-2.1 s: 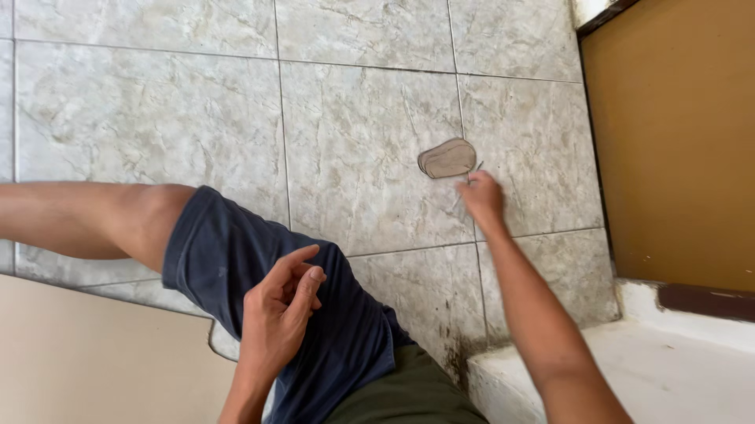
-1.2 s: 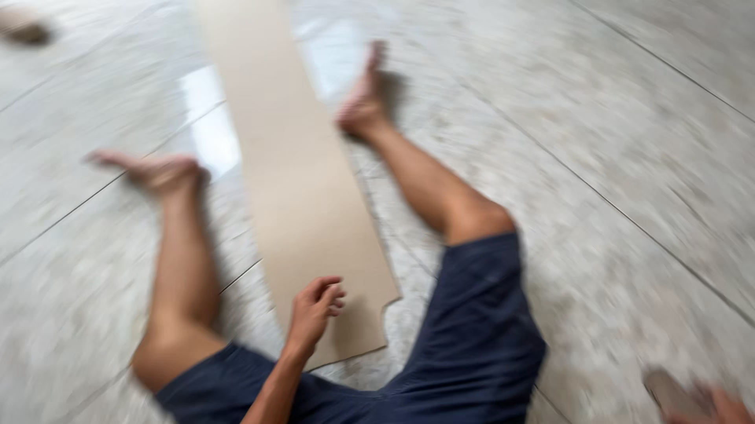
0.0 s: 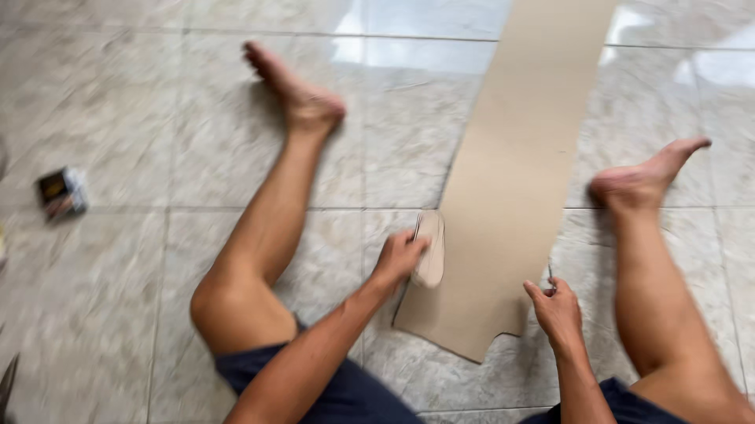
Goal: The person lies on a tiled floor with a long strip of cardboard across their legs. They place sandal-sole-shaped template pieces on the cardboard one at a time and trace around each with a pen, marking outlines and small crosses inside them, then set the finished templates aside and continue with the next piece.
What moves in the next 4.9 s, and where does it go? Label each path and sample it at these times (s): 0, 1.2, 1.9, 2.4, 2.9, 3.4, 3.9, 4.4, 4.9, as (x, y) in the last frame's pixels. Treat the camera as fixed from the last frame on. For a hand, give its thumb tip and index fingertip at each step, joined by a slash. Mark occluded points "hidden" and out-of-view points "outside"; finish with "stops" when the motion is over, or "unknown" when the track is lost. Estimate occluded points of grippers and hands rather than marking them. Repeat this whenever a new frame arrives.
thin pen refill: (551, 274) (482, 288) (451, 295) (458, 288) (452, 287) (438, 281) (435, 277) (430, 273) (435, 275)
sole-shaped cardboard template: (429, 249) (430, 279) (418, 265) (436, 268) (420, 266) (408, 265) (409, 263) (416, 257) (401, 254)
left hand: (430, 237)/(426, 243) (410, 276)/(416, 258) (399, 262)/(423, 259) (390, 265)/(396, 254) (369, 253)/(407, 248) (375, 257)/(385, 251) (384, 263)/(388, 252) (374, 258)/(378, 249) (379, 256)/(389, 249)
right hand: (518, 277)/(542, 273) (459, 293)/(457, 287) (430, 294)/(429, 294) (438, 292)/(436, 295) (432, 291)/(429, 292) (420, 288)/(419, 293) (412, 287)/(412, 287) (411, 281)/(417, 288) (409, 276)/(412, 281)

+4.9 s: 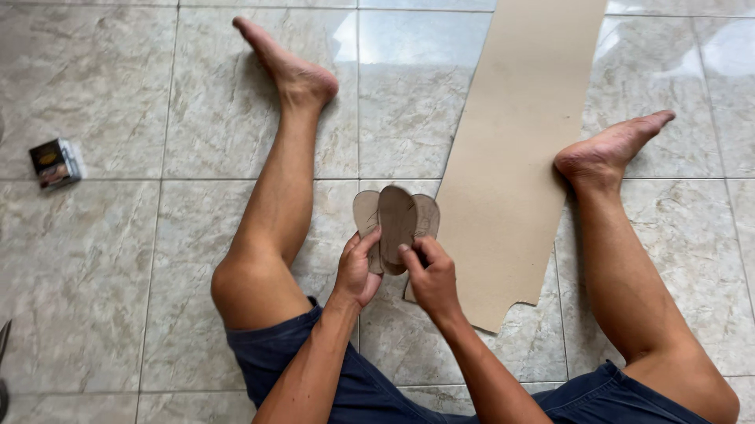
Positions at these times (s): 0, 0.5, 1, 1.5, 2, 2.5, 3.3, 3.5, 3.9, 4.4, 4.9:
thin pen refill: (433, 248) (438, 250) (445, 253) (452, 254) (438, 253) (436, 252) (442, 253) (444, 253) (447, 253) (462, 256) (476, 259)
sole-shaped cardboard template: (398, 227) (374, 224) (426, 240) (437, 236) (424, 238) (428, 236) (444, 235) (436, 235) (436, 236) (428, 239) (446, 269)
sole-shaped cardboard template: hidden hidden (406, 237) (423, 229) (413, 230) (412, 227) (428, 225) (423, 225) (422, 224) (416, 227) (376, 224)
sole-shaped cardboard template: hidden hidden (387, 231) (404, 228) (398, 230) (390, 225) (405, 230) (402, 231) (401, 232) (403, 227) (363, 220)
sole-shaped cardboard template: hidden hidden (376, 227) (383, 225) (378, 225) (369, 220) (385, 222) (386, 222) (387, 222) (381, 223) (345, 214)
left hand: (375, 228)/(385, 221) (380, 234)/(393, 232) (384, 233)/(398, 227) (397, 239)/(402, 226) (397, 246)/(397, 226) (393, 246)/(390, 225) (395, 247)/(402, 238) (399, 249)/(401, 234) (401, 251)/(400, 233) (398, 250)/(398, 235) (361, 234)/(334, 209)
right hand: (405, 247)/(408, 253) (390, 245)/(390, 258) (423, 265)/(428, 273) (428, 262)/(431, 264) (420, 264)/(418, 263) (419, 265)/(419, 267) (432, 260)/(428, 260) (430, 261)/(426, 258) (427, 260)/(429, 264) (424, 260)/(423, 266) (470, 274)/(472, 260)

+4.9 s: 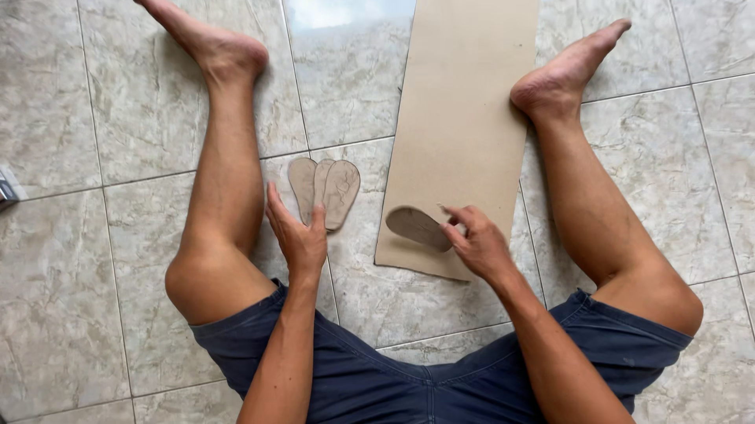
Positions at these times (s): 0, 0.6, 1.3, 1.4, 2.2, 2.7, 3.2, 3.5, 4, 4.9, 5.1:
thin pen refill: (447, 212) (443, 237) (441, 244) (440, 244) (437, 245) (439, 245) (438, 246) (438, 246) (484, 211) (487, 217) (529, 196)
sole-shaped cardboard template: (419, 227) (416, 245) (414, 251) stops
left hand: (326, 207)/(293, 186) (385, 259)/(381, 238) (381, 264)/(382, 238) (382, 264)/(382, 237) (385, 271)/(384, 236) (382, 262)/(383, 231) (380, 263)/(383, 234) (404, 276)/(414, 253) (424, 299)/(432, 264) (422, 299)/(433, 265) (413, 296)/(430, 265)
right hand: (442, 229)/(443, 214) (436, 263)/(446, 236) (437, 272)/(441, 245) (437, 272)/(441, 245) (434, 279)/(440, 244) (436, 272)/(440, 243) (435, 273)/(438, 248) (438, 271)/(439, 249) (460, 220)/(450, 223) (492, 201)/(479, 193) (510, 203)/(500, 202)

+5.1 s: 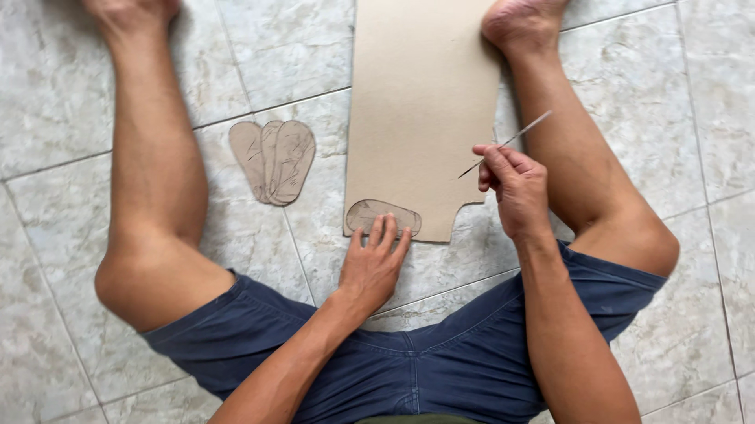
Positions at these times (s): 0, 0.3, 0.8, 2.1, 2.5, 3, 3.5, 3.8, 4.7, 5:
thin pen refill: (505, 145) (473, 167) (517, 140) (371, 215) (365, 201) (377, 177) (417, 157) (412, 148) (398, 120) (417, 143)
sole-shaped cardboard template: (383, 218) (383, 218) (388, 204) (366, 125) (366, 125) (366, 125) (361, 127) (350, 127) (332, 127) (332, 127)
sole-shaped cardboard template: (291, 161) (291, 161) (291, 161) hidden (289, 160) (359, 163) (400, 147) (400, 147) (389, 146) (387, 142)
left hand: (391, 261)/(405, 227) (393, 265)/(404, 228) (402, 254)/(402, 216) (327, 158)/(318, 114) (298, 141)/(277, 124) (341, 138)/(340, 130) (371, 168)/(363, 131) (351, 154)/(340, 120) (369, 163)/(351, 125) (362, 161)/(340, 135)
right hand: (485, 154)/(474, 153) (467, 172)/(462, 168) (494, 166)/(483, 158) (378, 222)/(388, 173) (366, 207)/(389, 157) (365, 181)/(365, 192) (405, 160)/(405, 161) (401, 163)/(400, 165) (414, 142)/(414, 126) (410, 167)/(423, 142)

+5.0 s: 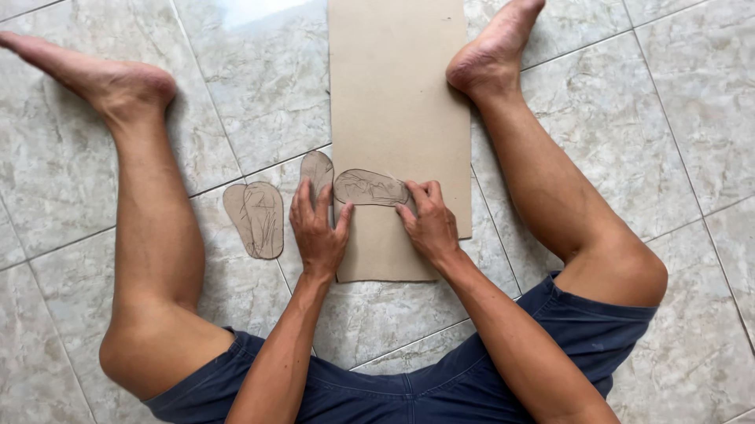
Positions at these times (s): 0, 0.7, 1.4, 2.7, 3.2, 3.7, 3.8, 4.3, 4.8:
long beige cardboard strip: (401, 130) (401, 130) (401, 130) (401, 130) (401, 130) (401, 130) (401, 130) (391, 102) (704, 183)
thin pen refill: (403, 184) (402, 192) (401, 199) (387, 206) (368, 215) (428, 254) hidden hidden hidden
sole-shaped cardboard template: (316, 181) (316, 181) (293, 189) (293, 204) (290, 199) (290, 197) (274, 196) (231, 207) (231, 207)
sole-shaped cardboard template: (372, 188) (375, 188) (358, 213) (356, 212) (335, 219) (325, 216) (309, 213) (267, 219) (267, 219)
left hand: (352, 206)/(329, 184) (347, 200)/(329, 177) (309, 198)/(288, 182) (293, 211)/(280, 194) (291, 209)/(272, 190) (362, 229)/(349, 193) (339, 217)/(325, 185) (321, 192)/(304, 172) (276, 109)/(324, 104)
right hand: (399, 207)/(409, 182) (398, 206)/(409, 179) (388, 213)/(392, 209) (379, 219)/(377, 219) (358, 232)/(355, 233) (414, 258)/(402, 257) (432, 271)/(418, 271) (429, 219)/(433, 224) (362, 295)/(353, 214)

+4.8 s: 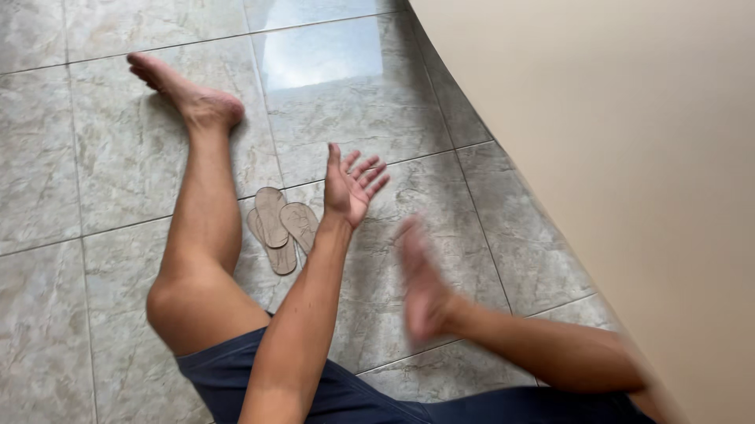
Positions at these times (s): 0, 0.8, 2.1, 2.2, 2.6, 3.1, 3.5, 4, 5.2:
long beige cardboard strip: (631, 165) (544, 173) (487, 184) (487, 184) (487, 184) (507, 181) (467, 183) stops
thin pen refill: hidden hidden (445, 172) (413, 203) (385, 246) (389, 243) (393, 241) hidden hidden
sole-shaped cardboard template: (271, 217) (271, 217) (271, 217) (271, 217) (271, 217) (271, 217) (263, 204) (305, 206) (300, 217)
sole-shaped cardboard template: (302, 230) (302, 230) (302, 230) (302, 230) (302, 230) (302, 230) (284, 222) (310, 231) (320, 225)
sole-shaped cardboard template: (278, 243) (278, 243) (278, 243) (278, 243) (278, 243) (278, 243) (285, 236) (293, 228) (270, 268)
sole-shaped cardboard template: (258, 228) (258, 228) (258, 228) (258, 228) (258, 228) (258, 228) (271, 225) (285, 222) (264, 232)
left hand: (328, 134)/(359, 142) (380, 148)/(379, 150) (344, 235)/(288, 210) (335, 229)/(285, 202) (331, 229)/(315, 219) (423, 220)/(411, 186) (299, 226)/(261, 212) (304, 246)/(272, 224) (293, 234)/(295, 238)
right hand: (397, 251)/(388, 205) (363, 278)/(334, 285) (438, 186)/(433, 171) (416, 223)/(421, 207) (400, 242)/(391, 218) (426, 227)/(423, 224) (391, 241)/(394, 235) (314, 248)/(337, 201) (352, 234)/(350, 242)

